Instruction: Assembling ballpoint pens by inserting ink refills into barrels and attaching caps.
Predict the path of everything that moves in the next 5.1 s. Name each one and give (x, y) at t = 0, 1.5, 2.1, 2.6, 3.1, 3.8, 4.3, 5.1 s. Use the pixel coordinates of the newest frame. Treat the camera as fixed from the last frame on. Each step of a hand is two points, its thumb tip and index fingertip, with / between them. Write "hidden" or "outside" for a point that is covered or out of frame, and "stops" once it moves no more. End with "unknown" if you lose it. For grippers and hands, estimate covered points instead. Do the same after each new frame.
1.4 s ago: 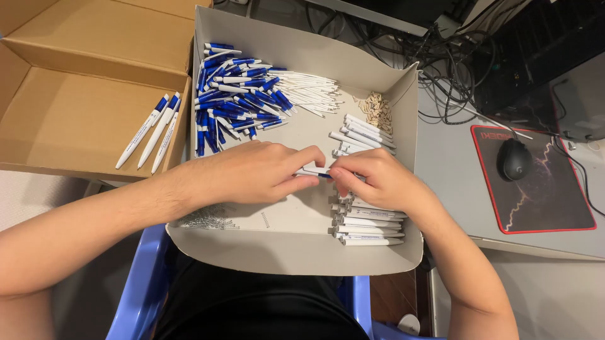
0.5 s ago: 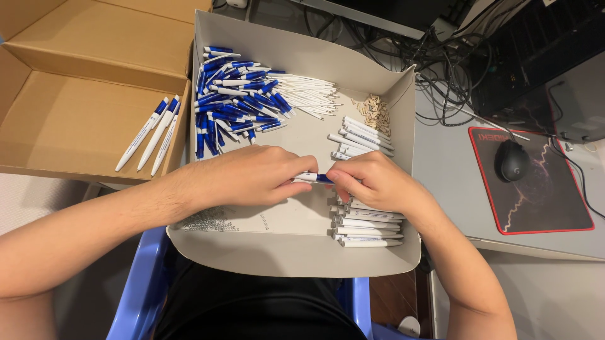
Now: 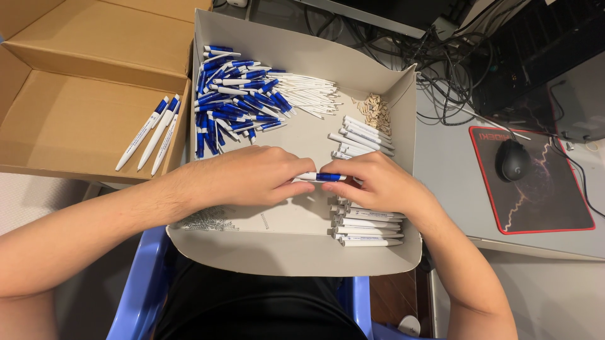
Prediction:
white and blue ballpoint pen: (306, 177) (311, 174) (310, 176) (314, 171) (311, 174) (317, 165) (273, 115) (148, 130)
left hand: (305, 185)/(306, 181) (309, 176)/(309, 181) (308, 183)/(316, 175) (303, 172)/(313, 173) (311, 182)/(318, 174) (303, 167)/(324, 157) (274, 126)/(292, 106) (160, 128)/(134, 121)
right hand: (327, 181)/(322, 180) (331, 178)/(331, 181) (330, 178)/(330, 179) (333, 172)/(338, 186) (332, 173)/(336, 185) (341, 168)/(332, 169) (350, 162)/(341, 164) (357, 150)/(355, 159)

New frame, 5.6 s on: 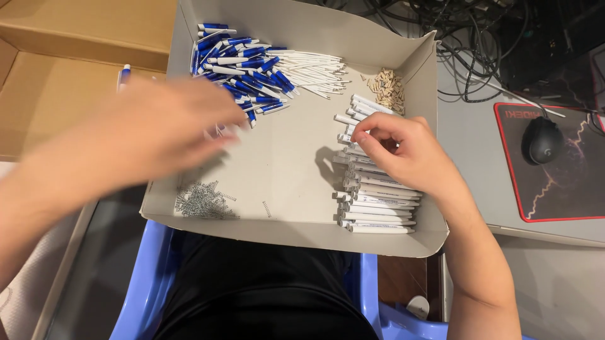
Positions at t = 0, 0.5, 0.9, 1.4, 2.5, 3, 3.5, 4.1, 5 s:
small metal spring: (267, 209) (304, 176) (339, 145) (340, 156) hidden hidden (357, 128) (349, 132) hidden
thin white ink refill: hidden hidden hidden hidden (324, 74) (316, 125) (318, 125) (329, 123) (392, 85)
left hand: (234, 144)/(239, 127) (265, 196)/(261, 204) (313, 157)/(313, 158) (332, 77)/(326, 77) (309, 74)/(309, 82) (284, 125)/(279, 127) (285, 125)/(280, 128) (312, 114)/(306, 115) (346, 101)/(351, 98)
right hand: (359, 136)/(359, 146) (366, 133)/(356, 138) (351, 149)/(343, 150) (347, 159)/(346, 165) (371, 122)/(368, 130) (369, 127)/(361, 141) (367, 130)/(360, 145) (360, 137)/(349, 145) (408, 112)/(402, 119)

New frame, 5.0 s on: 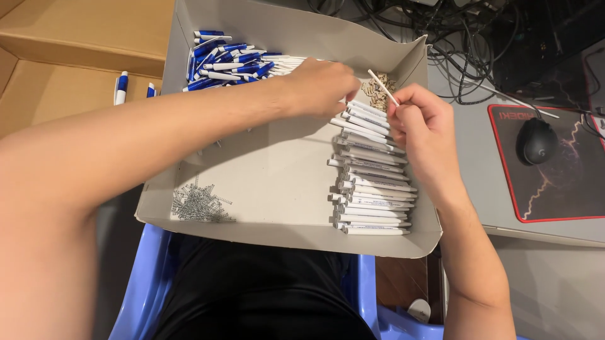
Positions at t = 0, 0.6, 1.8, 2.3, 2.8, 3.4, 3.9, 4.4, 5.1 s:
small metal spring: hidden hidden hidden (357, 133) (340, 137) hidden hidden hidden hidden
thin white ink refill: (384, 88) (377, 89) (367, 99) (377, 98) (374, 116) (341, 137) hidden hidden hidden
white pen barrel: hidden hidden (318, 131) (317, 143) (304, 157) (304, 158) (315, 152) (303, 141) (302, 142)
left hand: (341, 105)/(346, 102) (350, 103)/(353, 106) (312, 136)/(319, 128) (318, 145)/(321, 134) (321, 156)/(323, 143) (321, 155)/(321, 143) (319, 151)/(321, 139) (311, 139)/(315, 131) (311, 140)/(309, 130)
right hand: (400, 114)/(394, 121) (398, 107)/(398, 124) (382, 108)/(368, 113) (362, 119)/(361, 105) (356, 131)/(355, 123) (344, 140)/(334, 131) (350, 130)/(339, 122) (380, 83)/(374, 77) (362, 76)/(367, 85)

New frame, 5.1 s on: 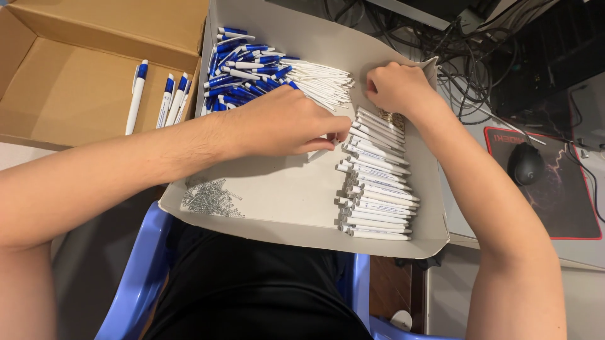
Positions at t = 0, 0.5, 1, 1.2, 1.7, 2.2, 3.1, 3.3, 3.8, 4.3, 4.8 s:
left hand: (329, 146)/(330, 136) (331, 149)/(332, 142) (327, 145)/(325, 144) (327, 145)/(325, 145) (328, 145)/(326, 144) (327, 144)/(326, 145) (328, 145)/(325, 145) (327, 145)/(326, 144) (327, 145)/(327, 145) (287, 94)/(288, 103) (254, 107)/(252, 106)
right hand: (375, 90)/(378, 99) (368, 101)/(371, 104) (348, 131)/(347, 124) (347, 136)/(344, 130) (342, 138)/(340, 132) (343, 138)/(340, 131) (345, 137)/(343, 126) (346, 136)/(343, 127) (342, 147)/(339, 139) (343, 140)/(347, 139) (340, 142)/(340, 133)

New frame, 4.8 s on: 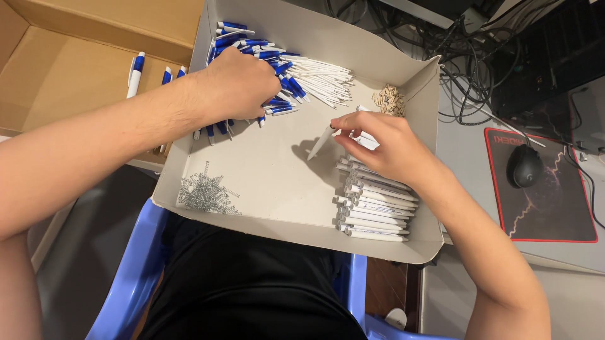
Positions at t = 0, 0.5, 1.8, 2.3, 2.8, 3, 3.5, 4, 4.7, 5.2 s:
white pen barrel: (320, 142) (321, 142) (347, 119) (348, 121) (350, 126) (349, 128) (353, 127) (365, 131) (362, 143) (358, 135)
blue pen cap with white clip: hidden (295, 91) (327, 107) (327, 116) (327, 122) (328, 123) (322, 119) (333, 115) (320, 134) (317, 123)
left hand: (252, 102)/(250, 101) (284, 87)/(285, 93) (325, 111)/(329, 99) (325, 116)/(327, 110) (324, 122)/(329, 110) (325, 125)/(328, 114) (327, 123)/(340, 123) (334, 120)/(341, 115) (322, 141)/(331, 129) (290, 125)/(328, 126)
right hand: (338, 139)/(338, 130) (333, 143)/(341, 130) (345, 122)/(337, 111) (341, 126)/(346, 120) (340, 126)/(345, 117) (341, 130)/(347, 121) (339, 131)/(351, 121) (355, 129)/(352, 114) (370, 147)/(355, 140) (369, 141)/(355, 135)

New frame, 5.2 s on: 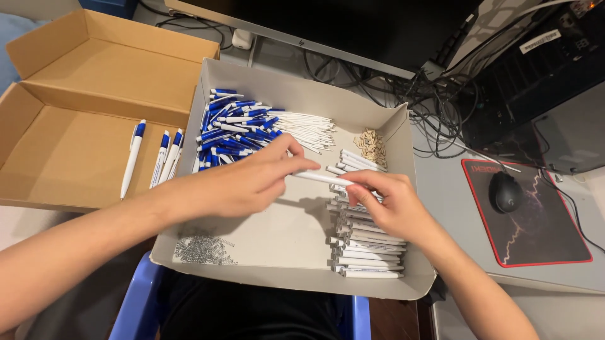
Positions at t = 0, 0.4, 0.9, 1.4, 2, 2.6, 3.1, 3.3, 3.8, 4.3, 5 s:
white pen barrel: (338, 181) (340, 178) (335, 189) (334, 188) (337, 192) (338, 199) (332, 203) (338, 204) (339, 206) (339, 207) (332, 206)
blue pen cap with white clip: (301, 174) (285, 164) (283, 185) (283, 182) (283, 186) (283, 191) (283, 195) stops
left hand: (276, 179)/(310, 176) (283, 175)/(290, 178) (279, 191)/(267, 206) (283, 187)/(291, 185) (282, 192)/(288, 196) (285, 196)/(286, 203) (286, 201)/(286, 208) (285, 202)/(285, 208) (286, 203)/(287, 210) stops
right hand: (350, 185)/(336, 181) (357, 183)/(343, 176) (350, 189)/(336, 185) (353, 185)/(339, 198) (346, 199)/(336, 191) (346, 200)/(334, 206) (345, 199)/(341, 218) (338, 209)/(337, 209) (339, 211)/(338, 207) (336, 213)/(337, 208) (340, 206)/(340, 221)

